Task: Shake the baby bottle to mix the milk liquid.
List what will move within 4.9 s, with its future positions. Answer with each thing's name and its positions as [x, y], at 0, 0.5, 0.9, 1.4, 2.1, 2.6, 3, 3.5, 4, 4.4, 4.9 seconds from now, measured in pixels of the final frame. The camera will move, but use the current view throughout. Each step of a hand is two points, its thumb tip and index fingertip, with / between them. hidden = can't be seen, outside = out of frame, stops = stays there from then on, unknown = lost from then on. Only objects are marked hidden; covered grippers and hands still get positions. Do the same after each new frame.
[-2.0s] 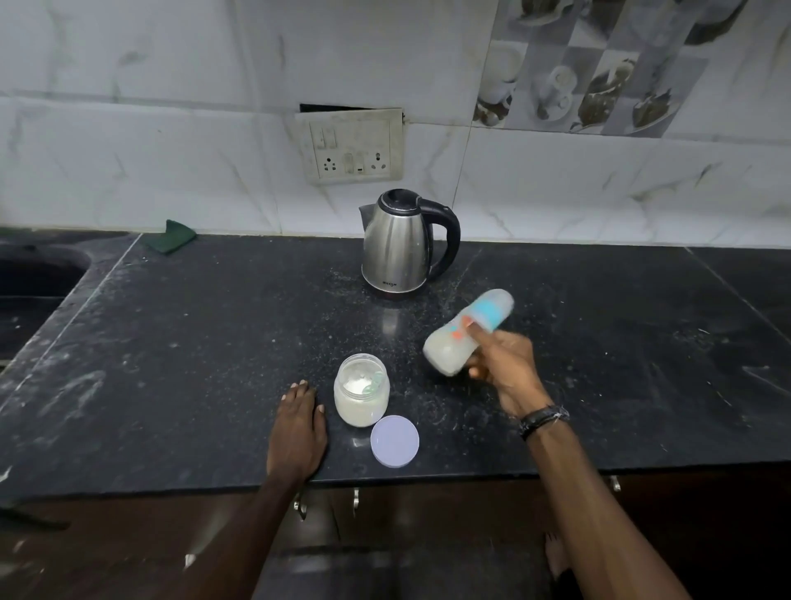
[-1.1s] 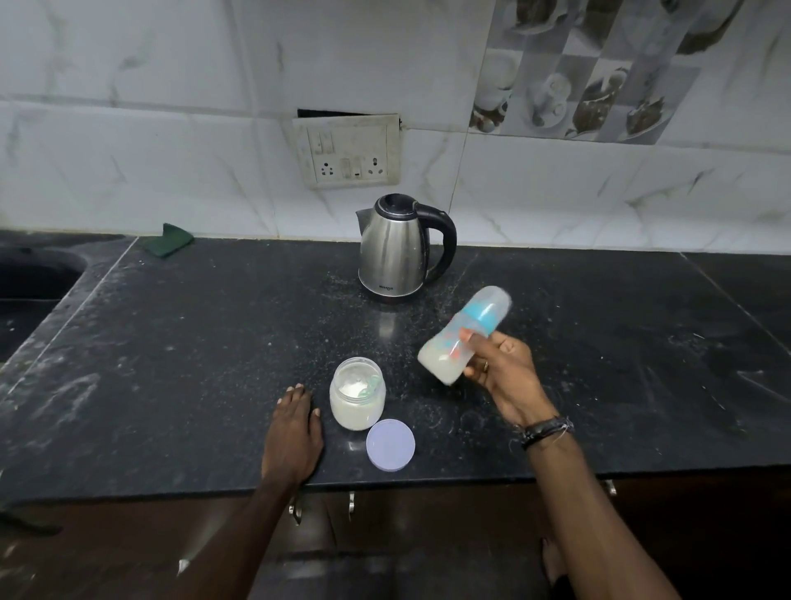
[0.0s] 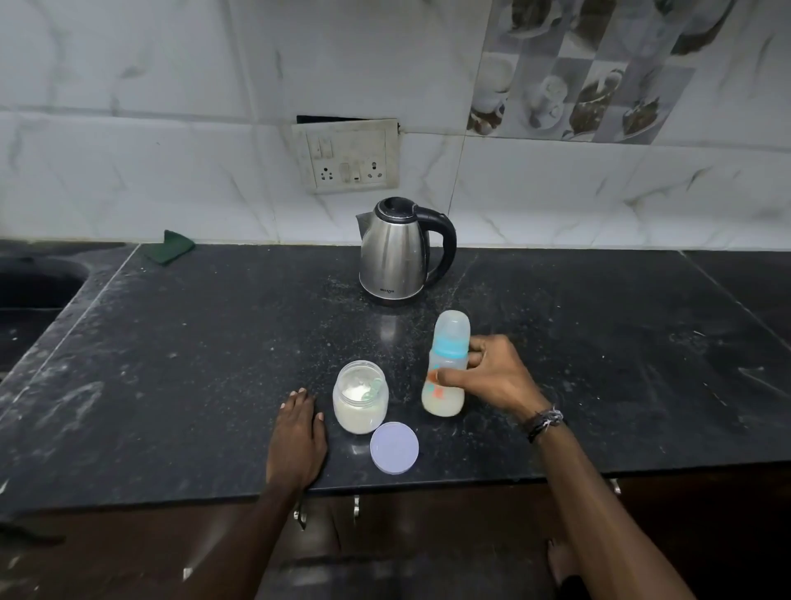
baby bottle with blue collar: [447, 364] [446, 358] [451, 361] [452, 362] [446, 360] [453, 352] [447, 354] [456, 347] [459, 350] [454, 354] [469, 341]
right hand: [434, 367]/[442, 352] [437, 361]/[445, 351] [435, 358]/[446, 351] [440, 363]/[450, 354] [434, 366]/[447, 358] [437, 361]/[450, 359] [438, 360]/[446, 358] [442, 354]/[450, 355] [446, 352]/[453, 355] [443, 356]/[448, 359] [457, 339]/[458, 345]

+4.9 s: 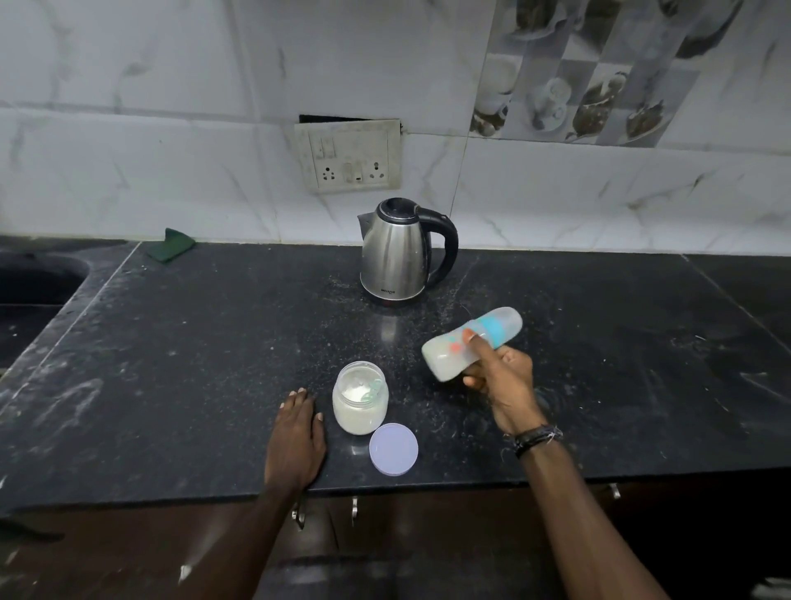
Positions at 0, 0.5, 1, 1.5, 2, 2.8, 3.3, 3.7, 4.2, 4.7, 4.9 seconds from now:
baby bottle with blue collar: [471, 343] [480, 337] [467, 342] [461, 357] [454, 368] [439, 358] [425, 313] [420, 286] [416, 296] stops
right hand: [459, 341]/[459, 346] [465, 336]/[470, 339] [451, 353]/[459, 342] [443, 368]/[456, 352] [437, 375]/[449, 362] [419, 366]/[436, 356] [407, 322]/[430, 311] [405, 297]/[428, 286] [403, 310]/[426, 297] [415, 324]/[445, 313] [424, 343]/[440, 340]

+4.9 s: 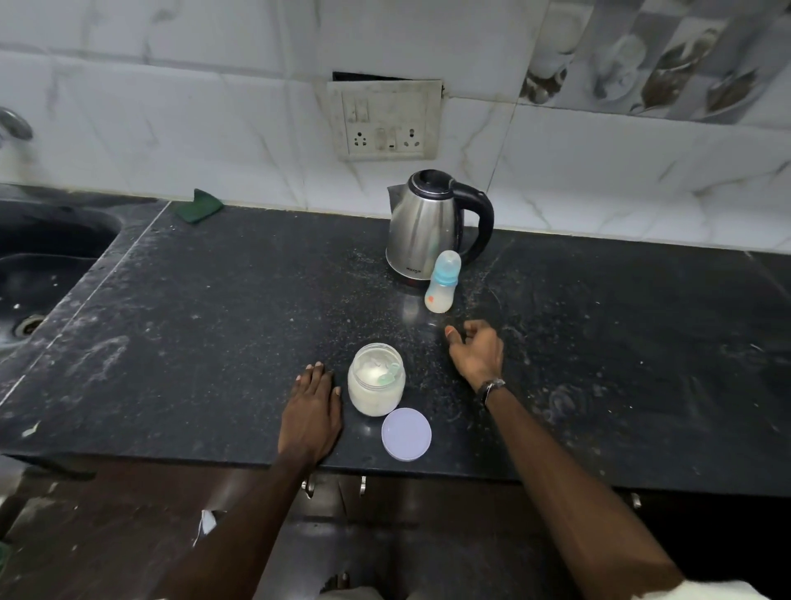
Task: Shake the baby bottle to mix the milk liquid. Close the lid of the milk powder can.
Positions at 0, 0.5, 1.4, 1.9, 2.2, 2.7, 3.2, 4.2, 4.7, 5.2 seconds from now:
round lavender lid: [405, 434] [405, 434] [428, 341] [374, 363] [373, 367] [373, 365] [373, 364] [372, 363] [371, 361] [369, 358]
left hand: [335, 391]/[327, 380] [347, 392]/[325, 366] [406, 415]/[363, 355] [397, 410]/[365, 359] [400, 407]/[362, 360] [395, 402]/[367, 371] [400, 408]/[362, 358] [402, 408]/[369, 364] [403, 407]/[365, 363] [393, 401]/[365, 363]
right hand: [446, 329]/[464, 327] [390, 431]/[418, 396] [412, 361]/[432, 318] [372, 391]/[382, 359] [377, 392]/[350, 342] [337, 351]/[374, 354] [364, 398]/[366, 349] [353, 386]/[371, 345] [348, 371]/[385, 345] [351, 354]/[385, 346]

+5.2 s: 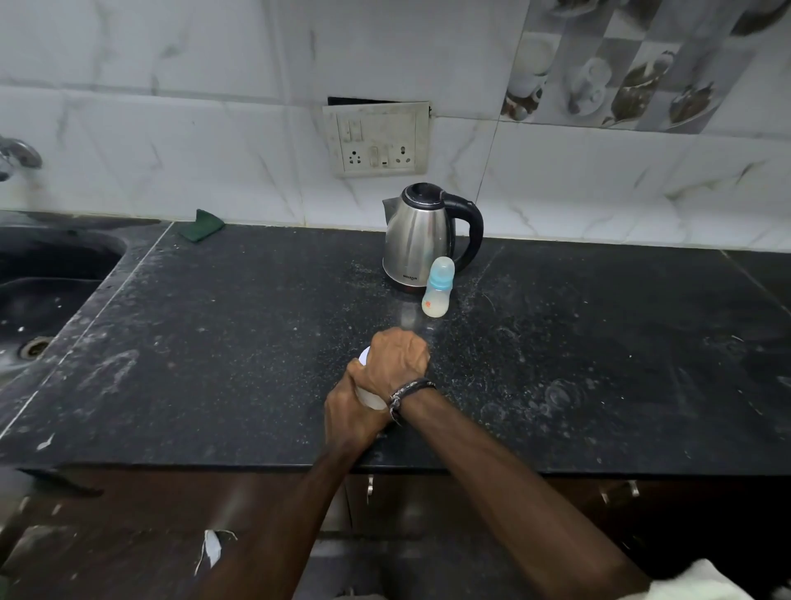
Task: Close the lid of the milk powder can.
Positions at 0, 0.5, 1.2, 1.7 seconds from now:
clear milk powder jar: [374, 391] [381, 386] [385, 313] [390, 293]
round lavender lid: [372, 359] [381, 366] [383, 297] [388, 276]
left hand: [397, 399]/[369, 365] [405, 405]/[364, 359] [406, 332]/[370, 295] [408, 309]/[374, 279]
right hand: [355, 355]/[387, 347] [406, 328]/[420, 350] [408, 388]/[421, 366] [411, 387]/[417, 360]

